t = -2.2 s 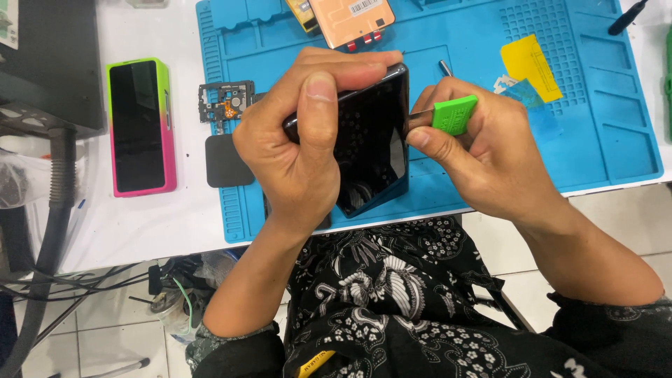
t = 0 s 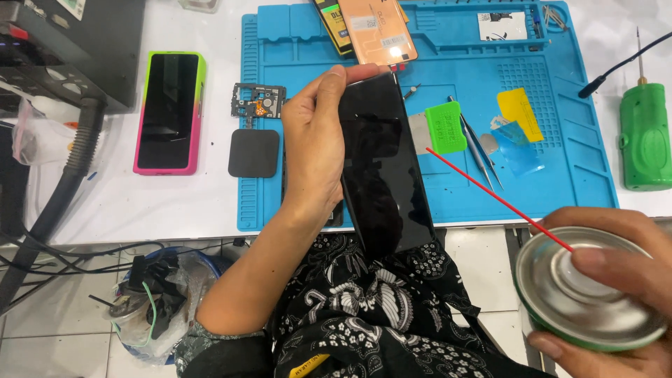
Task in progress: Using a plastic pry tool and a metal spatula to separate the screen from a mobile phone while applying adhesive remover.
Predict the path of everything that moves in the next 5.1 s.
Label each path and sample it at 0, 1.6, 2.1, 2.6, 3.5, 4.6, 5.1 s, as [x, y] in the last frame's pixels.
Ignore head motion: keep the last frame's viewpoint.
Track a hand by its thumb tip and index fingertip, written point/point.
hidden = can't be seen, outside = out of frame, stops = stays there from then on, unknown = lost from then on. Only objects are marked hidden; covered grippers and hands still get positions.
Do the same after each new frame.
black smartphone: [384, 166] [384, 181] [400, 171] [403, 139] [406, 139] [402, 140] [420, 126]
green-handled metal pry tool: [440, 129] [421, 134] [434, 127] [457, 109] [468, 103] [458, 140] [484, 137]
green spray can with red straw: [590, 289] hidden hidden outside hidden hidden hidden
left hand: [339, 69]/[380, 71] [362, 84]/[384, 83] [377, 75]/[396, 75] [359, 52]/[396, 56] [407, 57]/[428, 71] [397, 60]/[421, 70] [417, 48]/[434, 59]

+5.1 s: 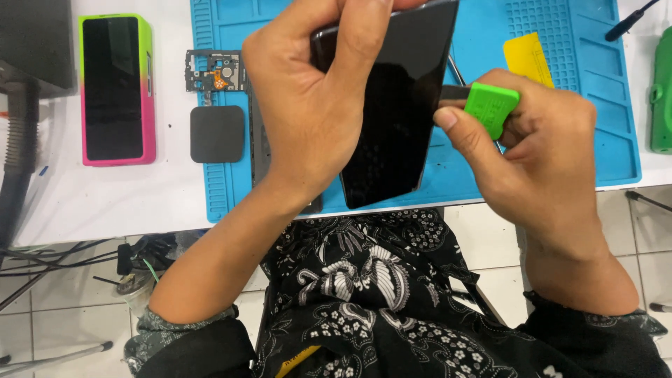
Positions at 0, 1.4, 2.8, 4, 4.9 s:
black smartphone: [391, 105] [404, 114] [456, 243] [404, 107] [401, 106]
green-handled metal pry tool: [484, 106] [476, 143] [535, 221] [475, 123] [487, 91]
left hand: outside/[408, 3] [430, 55]/[441, 51] [585, 335]/[480, 269] [432, 41]/[428, 26] [428, 31]/[416, 27]
right hand: [437, 109]/[466, 139] [438, 139]/[446, 147] [474, 166]/[493, 183] [441, 120]/[449, 130] [441, 90]/[463, 114]

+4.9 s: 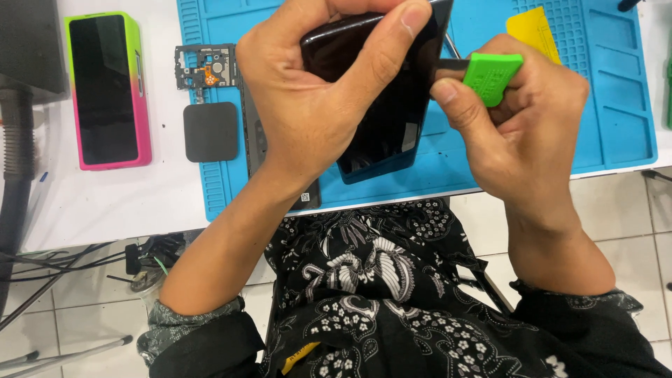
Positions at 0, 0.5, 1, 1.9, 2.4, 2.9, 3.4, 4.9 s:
green-handled metal pry tool: [484, 76] [461, 118] [459, 117] [480, 59] [495, 45] [475, 88] [468, 103] [505, 31]
left hand: [413, 14]/[400, 10] [404, 10]/[391, 9] [398, 7]/outside [398, 4]/[388, 7] [403, 7]/[392, 16] [404, 9]/[392, 17] [401, 7]/[392, 29] [409, 15]/[399, 6]
right hand: [435, 77]/[460, 101] [432, 128]/[438, 117] [431, 116]/[445, 128] [440, 56]/[462, 75] [443, 46]/[470, 52] [434, 90]/[445, 99] [430, 104]/[446, 117] [453, 27]/[471, 27]

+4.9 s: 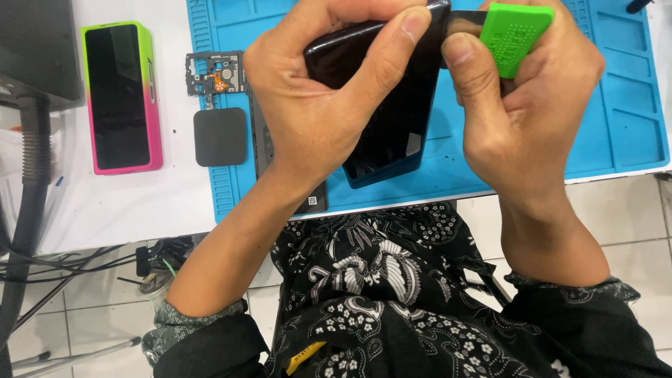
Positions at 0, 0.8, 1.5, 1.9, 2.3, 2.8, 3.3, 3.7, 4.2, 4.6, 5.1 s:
green-handled metal pry tool: [508, 36] [504, 57] [487, 91] [514, 50] [504, 60] [479, 106] [478, 100] [502, 57] [490, 76] [477, 102] [472, 102]
left hand: [412, 23]/[402, 14] [417, 24]/[405, 20] [416, 25]/[408, 17] [426, 30]/[417, 17] [419, 29]/[407, 22] [416, 25]/[408, 17] [408, 24]/[402, 14] [412, 26]/[403, 14] [415, 25]/[403, 20] [412, 28]/[403, 25] [408, 19]/[400, 20]
right hand: [457, 32]/[475, 32] [450, 60]/[486, 80] [443, 89]/[470, 106] [458, 50]/[488, 67] [448, 63]/[492, 87] [445, 116]/[453, 104] [444, 94]/[464, 111] [456, 52]/[478, 61] [445, 80]/[470, 90] [440, 103]/[450, 116] [434, 103]/[453, 118]

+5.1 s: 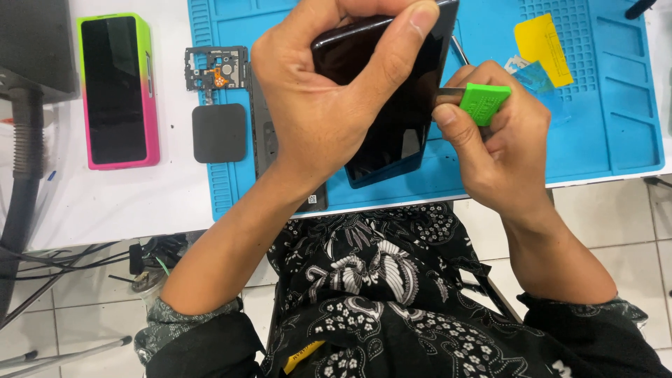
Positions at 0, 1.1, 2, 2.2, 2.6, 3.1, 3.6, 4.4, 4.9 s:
black smartphone: [395, 97] [398, 93] [403, 90] [415, 88] [416, 88] [417, 83] [484, 54] [393, 40] [379, 55]
green-handled metal pry tool: [477, 102] [477, 94] [476, 105] [493, 104] [506, 86] [532, 72] [572, 48] [567, 82] [492, 124]
left hand: [419, 16]/[410, 17] [415, 10]/[405, 8] [414, 17]/outside [429, 49]/outside [432, 49]/outside [426, 24]/outside outside [398, 43]/outside [426, 94]/[359, 34]
right hand: [438, 103]/[457, 118] [437, 99]/[458, 113] [445, 109]/[453, 105] [453, 106]/[466, 102] [472, 85]/[486, 97] [494, 66]/[507, 73] [521, 42]/[553, 65] [530, 90]/[526, 86] [462, 118]/[467, 122]

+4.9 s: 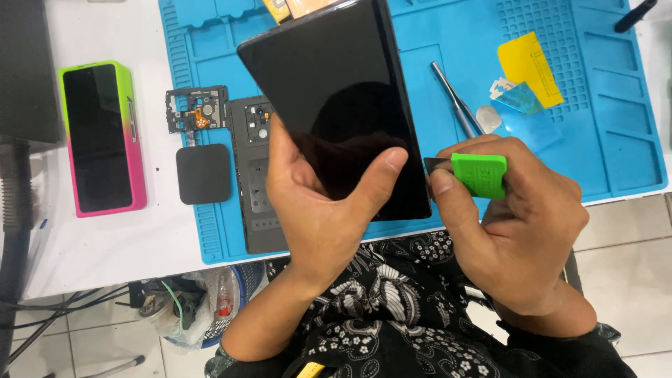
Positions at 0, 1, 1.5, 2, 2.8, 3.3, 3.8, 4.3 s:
black smartphone: [346, 113] [331, 128] [330, 127] [338, 129] [346, 139] [351, 151] [361, 159] [352, 147]
green-handled metal pry tool: [472, 173] [448, 170] [460, 158] [459, 155] [490, 172] [471, 188] [465, 184] [459, 171]
left hand: [397, 153]/[326, 91] [392, 168]/[303, 122] [389, 172]/[311, 121] [390, 174]/[319, 118] [411, 177]/[326, 98] [410, 195]/[330, 143] [415, 195]/[342, 176] [408, 184]/[329, 132]
right hand: [441, 166]/[446, 170] [423, 159]/[435, 156] [428, 149]/[438, 151] [425, 153]/[435, 154] [480, 178]/[467, 180] [453, 181]/[453, 177] [439, 171]/[449, 182] [428, 161]/[434, 171]

